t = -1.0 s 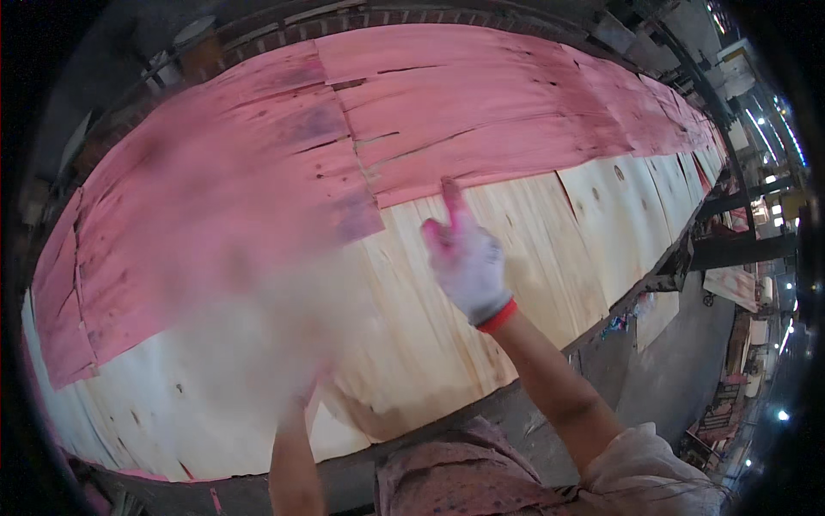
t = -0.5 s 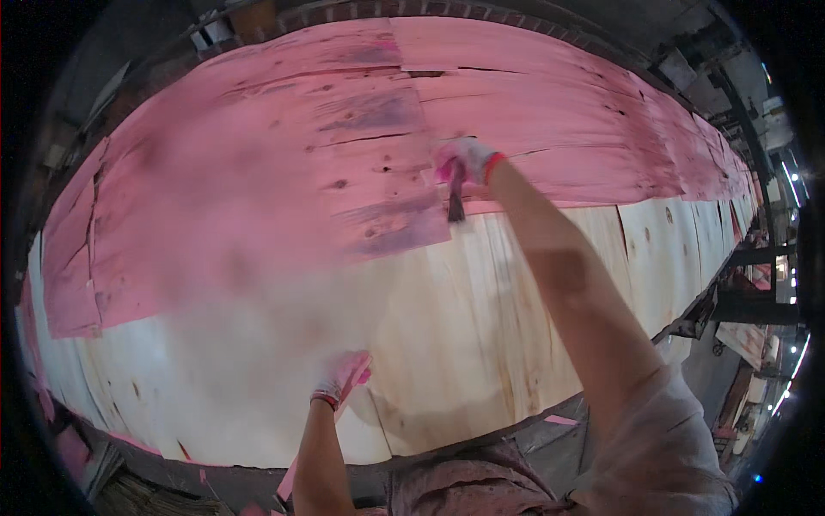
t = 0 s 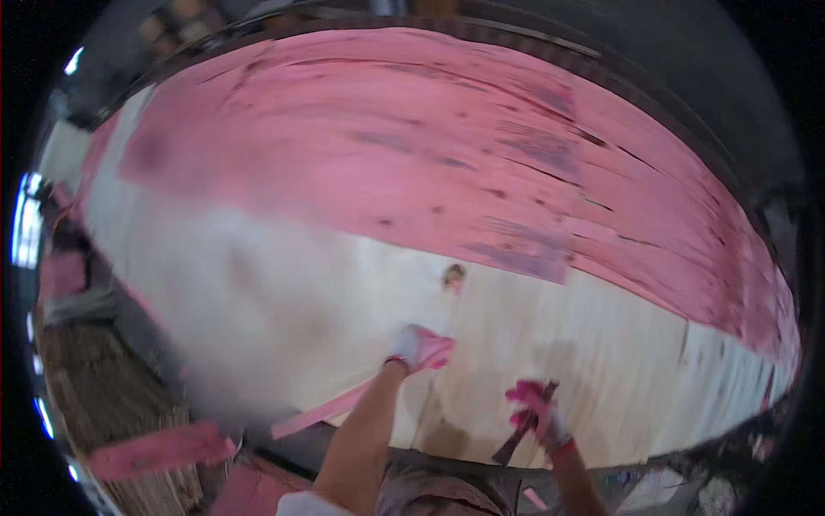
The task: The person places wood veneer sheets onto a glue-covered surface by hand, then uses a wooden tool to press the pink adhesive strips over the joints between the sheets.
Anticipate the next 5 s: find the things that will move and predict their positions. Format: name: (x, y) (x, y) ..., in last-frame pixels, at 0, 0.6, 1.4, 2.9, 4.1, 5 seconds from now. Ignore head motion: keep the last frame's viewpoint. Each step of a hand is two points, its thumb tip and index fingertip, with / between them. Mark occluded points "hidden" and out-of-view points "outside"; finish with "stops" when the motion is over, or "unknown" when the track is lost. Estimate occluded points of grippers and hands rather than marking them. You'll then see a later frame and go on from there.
small dark-bladed knife: (525, 426) (493, 491) outside (206, 446) hidden outside
narrow pink veneer strip: (330, 409) (340, 454) outside hidden outside outside
two-handled cart with pink veneer sheets: (255, 494) (255, 494) (255, 494) (255, 494) hidden outside
left hand: (450, 343)/(446, 351) (439, 429)/(423, 413) outside (205, 494)/(205, 488) unknown
right hand: (532, 392)/(524, 383) (476, 473)/(476, 458) outside (198, 443)/(200, 441) unknown

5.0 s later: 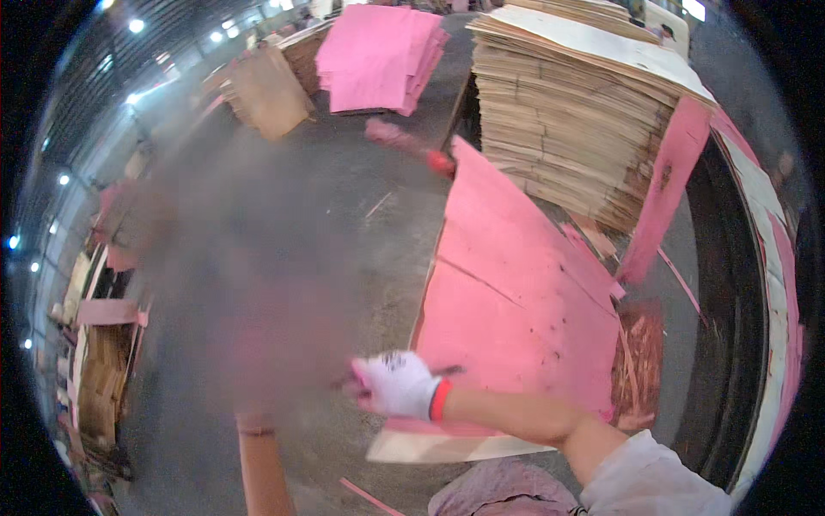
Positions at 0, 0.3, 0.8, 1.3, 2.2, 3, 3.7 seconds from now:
small dark-bladed knife: (425, 374) (427, 443) outside outside hidden hidden hidden
two-handled cart with pink veneer sheets: (516, 310) (513, 344) (517, 373) (484, 454) outside outside outside
left hand: (241, 332)/(268, 326) (276, 420)/(298, 413) (330, 503)/(336, 504) outside unknown
right hand: (360, 399)/(369, 380) (369, 460)/(369, 448) outside/(388, 511) outside unknown

